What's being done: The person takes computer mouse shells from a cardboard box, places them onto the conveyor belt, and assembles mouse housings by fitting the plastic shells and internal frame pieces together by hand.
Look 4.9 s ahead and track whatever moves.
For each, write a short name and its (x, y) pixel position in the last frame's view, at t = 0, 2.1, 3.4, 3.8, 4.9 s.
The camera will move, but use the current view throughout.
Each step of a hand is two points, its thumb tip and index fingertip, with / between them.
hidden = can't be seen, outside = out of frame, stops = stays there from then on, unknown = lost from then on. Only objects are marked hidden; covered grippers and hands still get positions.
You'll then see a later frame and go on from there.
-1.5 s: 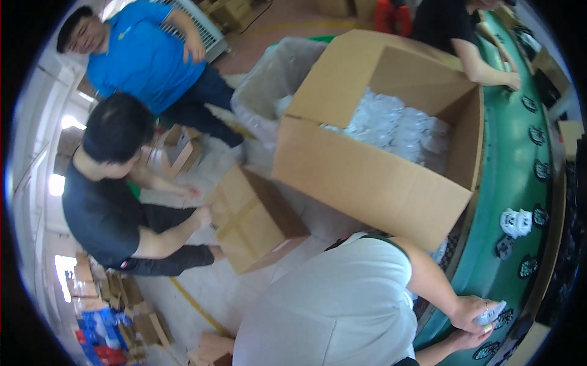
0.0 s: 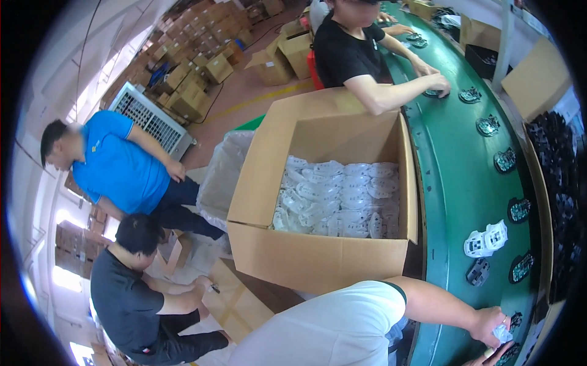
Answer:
white mouse shell: (502, 333) (500, 325) outside stops
white mouse shell: (495, 236) (495, 236) (500, 251) (529, 267) (501, 340)
black plastic mouse frame piece: hidden (488, 344) outside stops
black plastic mouse frame piece: hidden hidden (478, 279) (483, 332) (490, 349)
left hand: (492, 348)/(502, 331) (498, 339)/(493, 331) (493, 260)/(501, 227) (513, 273)/(528, 239) (487, 330)/(507, 335)
right hand: (495, 348)/(509, 343) (493, 354)/(494, 342) (461, 288)/(481, 275) (473, 346)/(498, 325) (484, 350)/(503, 350)

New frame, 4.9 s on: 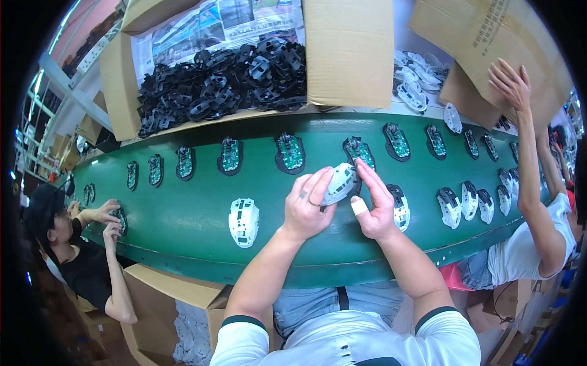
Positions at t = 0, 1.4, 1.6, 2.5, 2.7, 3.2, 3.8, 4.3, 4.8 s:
white mouse shell: (339, 184) (333, 216) (326, 201) (318, 205) (348, 189) (374, 202) (406, 218) stops
white mouse shell: (243, 222) (243, 222) (243, 222) (243, 222) (243, 222) (243, 222) (272, 210) (311, 227) (317, 227)
black plastic mouse frame piece: (356, 185) (346, 212) (345, 202) (339, 212) (362, 192) (377, 194) (393, 197) stops
black plastic mouse frame piece: (259, 230) (259, 230) (259, 230) (259, 230) (259, 230) (259, 230) (339, 219) hidden hidden
left hand: (331, 195)/(335, 173) (325, 230)/(320, 227) (320, 214)/(315, 207) (331, 206)/(320, 198) (352, 202)/(340, 186) (327, 184)/(326, 180) (291, 207)/(249, 193) (330, 227)/(298, 206) (338, 214)/(311, 197)
right hand: (353, 199)/(359, 167) (325, 230)/(316, 205) (323, 223)/(321, 186) (344, 216)/(336, 203) (379, 194)/(371, 180) (359, 192)/(351, 175) (348, 216)/(336, 197) (351, 184)/(343, 168) (337, 197)/(335, 172)

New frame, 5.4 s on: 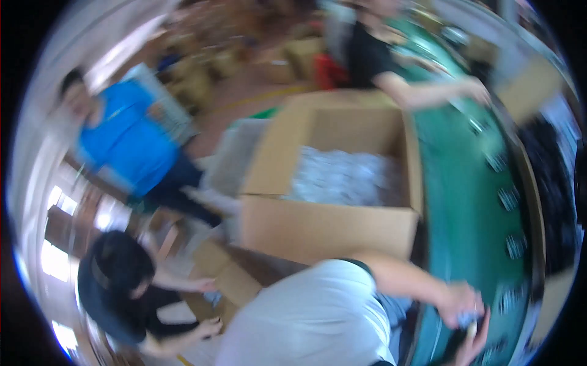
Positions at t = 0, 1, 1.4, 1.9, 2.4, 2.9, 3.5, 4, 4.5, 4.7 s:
white mouse shell: (468, 318) (497, 306) (497, 310) (483, 319) (483, 324) (495, 306) (496, 293) (495, 313) (481, 332) (478, 340)
black plastic mouse frame piece: hidden (500, 316) (499, 319) (484, 332) (486, 333) (489, 322) (493, 302) (498, 314) (492, 328) (490, 335)
left hand: (453, 325)/(474, 315) (482, 308)/(502, 301) (481, 310)/(501, 304) (471, 325)/(488, 326) (470, 326)/(489, 326) (493, 322)/(490, 304) (500, 292)/(493, 294) (487, 305)/(492, 299) (479, 305)/(490, 299) (483, 300)/(490, 297)
right hand: (475, 324)/(487, 304) (489, 309)/(502, 314) (488, 318)/(500, 317) (475, 327)/(486, 323) (479, 328)/(488, 327) (480, 326)/(491, 318) (484, 309)/(491, 303) (492, 316)/(496, 311) (486, 326)/(488, 328) (491, 322)/(500, 326)

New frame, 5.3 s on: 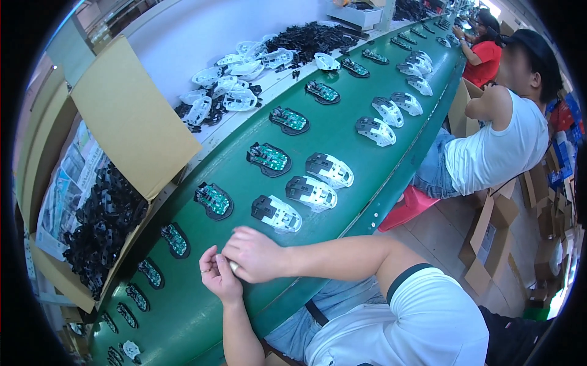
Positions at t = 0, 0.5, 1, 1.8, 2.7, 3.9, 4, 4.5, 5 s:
bunch of white mouse shells: hidden hidden hidden outside outside outside outside (209, 338) (185, 337)
left hand: (219, 255)/(214, 247) (220, 250)/(217, 246) (256, 274)/(240, 268) outside outside outside outside (249, 353)/(206, 354) (219, 344)/(182, 347)
right hand: (233, 265)/(230, 255) (239, 268)/(228, 261) (253, 219)/(244, 216) (259, 201)/(251, 200) (268, 190)/(261, 186) (253, 241)/(242, 246) (245, 248)/(240, 246) (256, 251)/(250, 253) (256, 250)/(250, 252)

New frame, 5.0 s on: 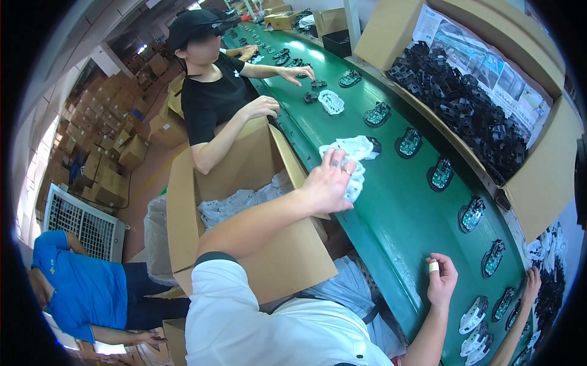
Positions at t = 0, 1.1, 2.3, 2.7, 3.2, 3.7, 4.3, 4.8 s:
bunch of white mouse shells: (349, 163) (333, 115) (326, 122) stops
bunch of white mouse shells: hidden hidden (284, 222) (287, 227) (287, 228) (288, 227) (287, 224) (278, 206)
left hand: (347, 204)/(350, 163) (343, 144)/(338, 106) (273, 232)/(280, 213) (276, 240)/(282, 223) (278, 244)/(282, 230) (283, 249)/(284, 230) (283, 244)/(277, 232) (279, 226)/(273, 213)
right hand: (434, 263)/(432, 257) (440, 260)/(438, 254) (458, 260)/(457, 253) (461, 262)/(461, 253) (463, 261)/(463, 253) (464, 260)/(464, 251) stops

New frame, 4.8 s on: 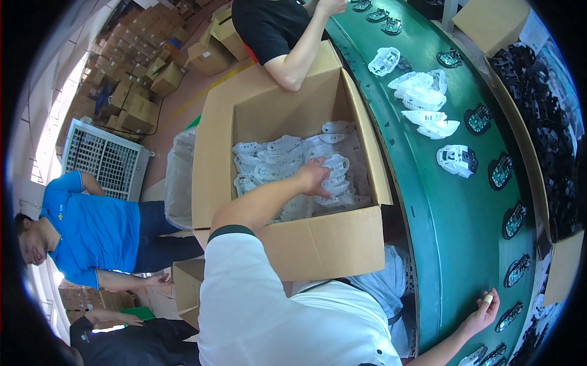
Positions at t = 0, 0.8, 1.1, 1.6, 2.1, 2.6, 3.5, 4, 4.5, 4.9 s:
bunch of white mouse shells: (332, 176) (316, 127) (312, 83) (401, 32) (403, 54) (394, 57) stops
handful of black plastic frame pieces: hidden hidden hidden hidden hidden hidden (563, 192) (558, 177) (561, 178) (575, 164)
left hand: (327, 198)/(323, 179) (324, 158)/(311, 141) (328, 116)/(308, 98) (423, 57)/(401, 40) (423, 64)/(401, 39) (532, 209)/(565, 184) (555, 200)/(569, 198) (556, 177)/(570, 178) (560, 180)/(572, 179) unknown
right hand: (490, 297)/(493, 289) (486, 291)/(487, 284) (483, 284)/(483, 278) (486, 287)/(486, 282) (484, 287)/(485, 281) (482, 278)/(484, 273) (489, 273)/(489, 265) (491, 271)/(490, 265) stops

